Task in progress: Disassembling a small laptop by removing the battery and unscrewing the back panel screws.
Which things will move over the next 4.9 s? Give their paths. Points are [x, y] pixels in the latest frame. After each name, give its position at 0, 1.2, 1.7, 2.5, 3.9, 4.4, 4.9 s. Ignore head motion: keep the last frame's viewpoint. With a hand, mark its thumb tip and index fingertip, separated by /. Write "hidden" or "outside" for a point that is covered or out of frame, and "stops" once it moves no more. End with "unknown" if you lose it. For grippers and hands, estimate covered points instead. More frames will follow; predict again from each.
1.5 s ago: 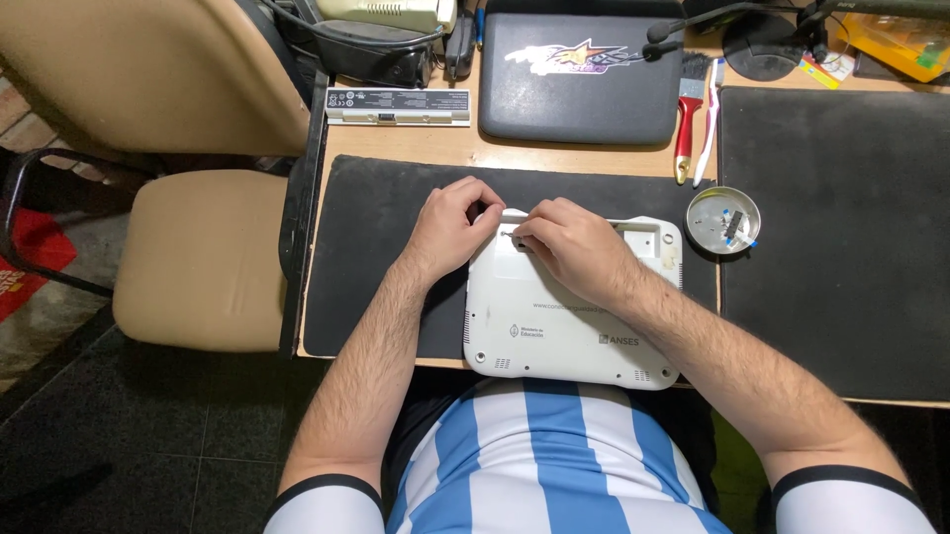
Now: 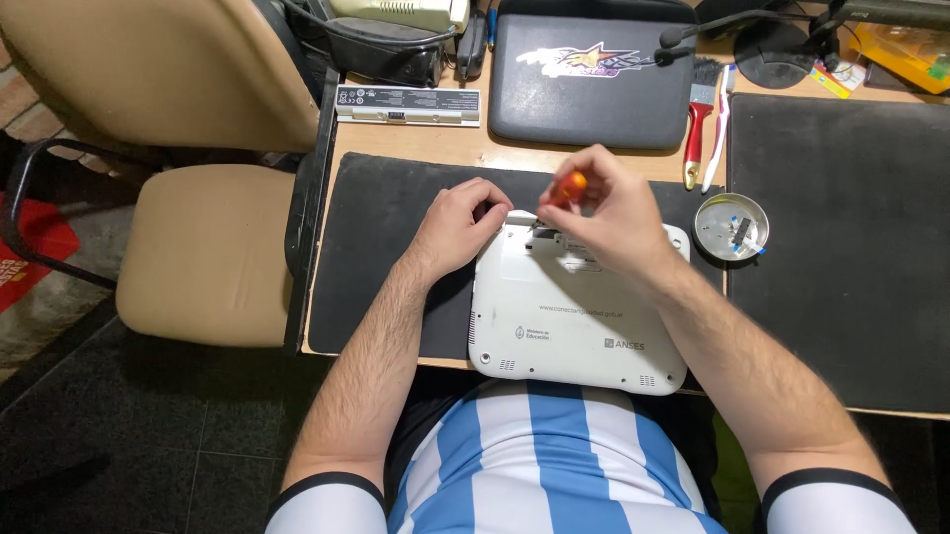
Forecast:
orange-handled screwdriver: [561, 200] [515, 203] [511, 198] [515, 201] stops
right hand: [541, 214]/[556, 177] [515, 211]/[496, 169] [510, 203]/[501, 189] [509, 204]/[504, 187] [521, 201]/[497, 178] [509, 212]/[508, 177] [506, 209]/[508, 187]

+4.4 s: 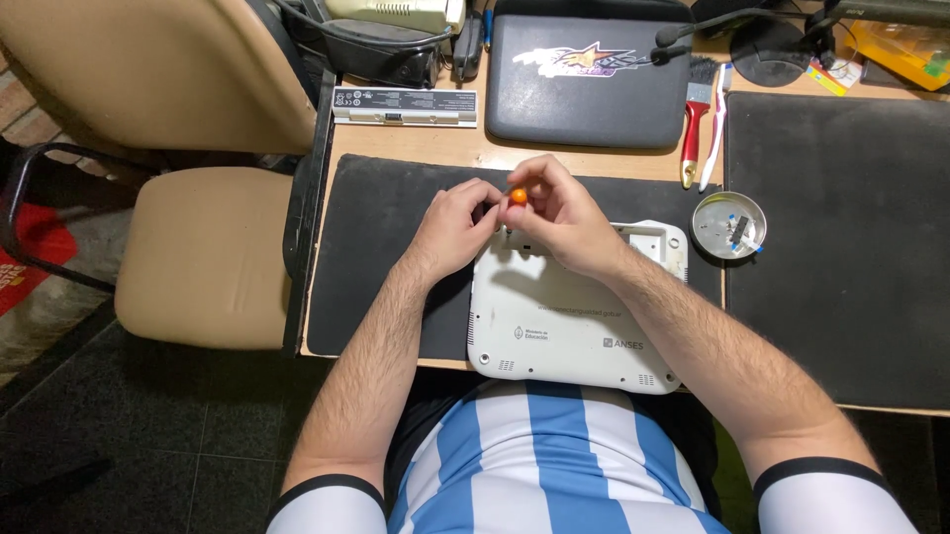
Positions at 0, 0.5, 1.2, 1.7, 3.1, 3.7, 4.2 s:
orange-handled screwdriver: [515, 205] [514, 205] [511, 201] [513, 201] [807, 201] [762, 258] [756, 286]
left hand: [502, 208]/[503, 213] [504, 207]/[502, 213] [507, 209]/[497, 212] [507, 210]/[500, 212] [499, 207]/[506, 217] [501, 215]/[486, 224] [497, 272]/[483, 235]
right hand: [507, 213]/[505, 177] [504, 210]/[505, 188] [501, 211]/[490, 183] [509, 206]/[495, 179] [788, 196]/[787, 202] [745, 250]/[723, 261] [758, 284]/[723, 291]

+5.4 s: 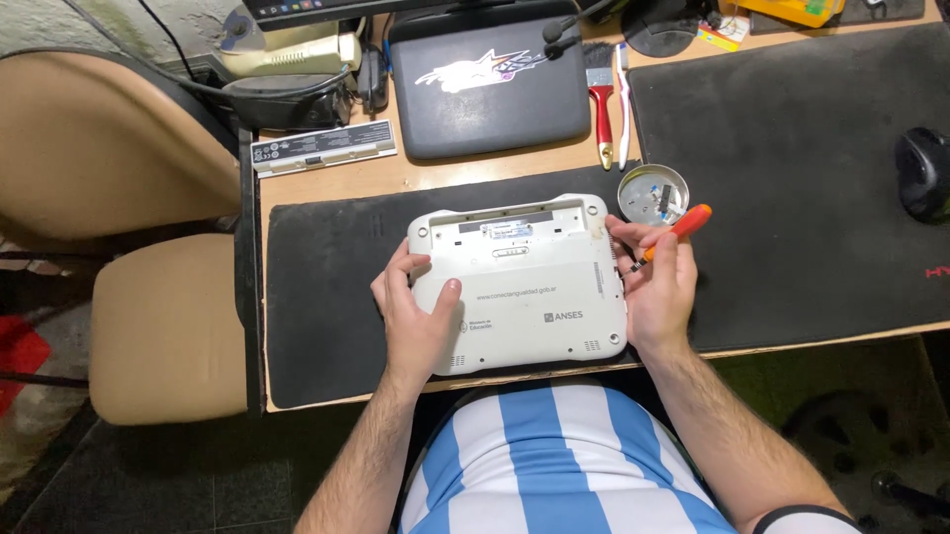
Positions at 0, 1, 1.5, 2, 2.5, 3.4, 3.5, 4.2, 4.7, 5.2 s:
orange-handled screwdriver: [671, 237] [645, 331] [642, 327] [630, 332] [639, 339] [631, 331] [635, 328] [633, 331] [634, 334] [640, 343]
left hand: [458, 285]/[430, 265] [514, 373]/[487, 302] stops
right hand: [679, 234]/[649, 248] [626, 333]/[660, 316] [624, 330]/[656, 314] [624, 338]/[629, 330] [633, 348]/[622, 329] [646, 318]/[619, 333] [651, 311]/[613, 318] [645, 317]/[617, 334] [646, 321]/[618, 311] [635, 348]/[642, 334]

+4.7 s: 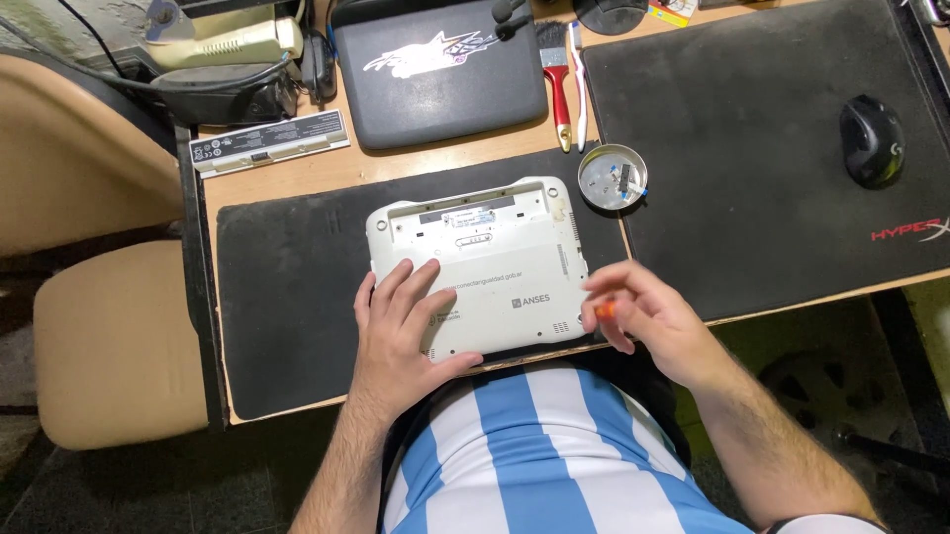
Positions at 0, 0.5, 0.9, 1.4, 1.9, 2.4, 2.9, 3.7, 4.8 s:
orange-handled screwdriver: [603, 311] [609, 320] [610, 314] [607, 306] [603, 305] [609, 297] [666, 224] [684, 177] [560, 328]
right hand: [613, 297]/[586, 290] [603, 325]/[610, 310] [608, 314]/[610, 303] [610, 302]/[588, 308] [619, 292]/[576, 286] [598, 310]/[581, 278] [704, 207]/[687, 198] [677, 168]/[675, 166] [545, 333]/[566, 319]

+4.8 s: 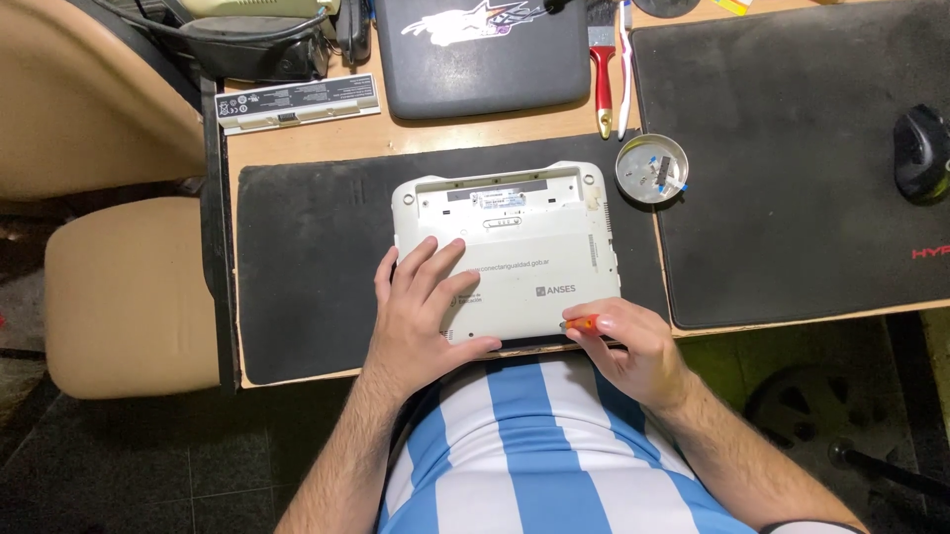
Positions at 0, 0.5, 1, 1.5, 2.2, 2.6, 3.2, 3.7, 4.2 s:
right hand: [566, 327]/[592, 315] [568, 335]/[586, 319] [578, 346]/[579, 324] [576, 352]/[592, 334] [585, 335]/[574, 319] [590, 329]/[567, 324] [572, 340]/[568, 336] [584, 329]/[555, 342] [578, 337]/[562, 323]

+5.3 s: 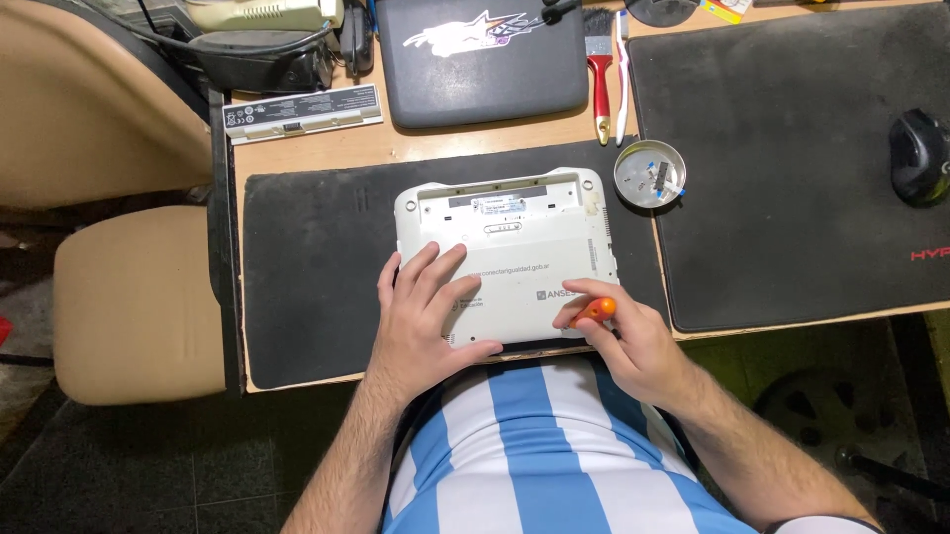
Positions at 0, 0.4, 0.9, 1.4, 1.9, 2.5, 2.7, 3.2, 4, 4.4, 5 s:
orange-handled screwdriver: [592, 313] [620, 288] [706, 190] [737, 167] [544, 296] [492, 334] [487, 335] [478, 340] [487, 346] [481, 342] [477, 342]
left hand: [503, 348]/[477, 282] [503, 348]/[477, 282] [504, 351]/[476, 284] [498, 351]/[472, 287] [480, 356]/[451, 282] [475, 356]/[444, 286] stops
right hand: [580, 320]/[565, 284] [637, 275]/[620, 264] [677, 176]/[684, 177] [709, 156]/[724, 155] [523, 317]/[556, 263] [484, 338]/[488, 320] [479, 342]/[484, 324] [478, 350]/[467, 333] [469, 367]/[474, 348] [467, 350]/[467, 337] [476, 330]/[458, 338]

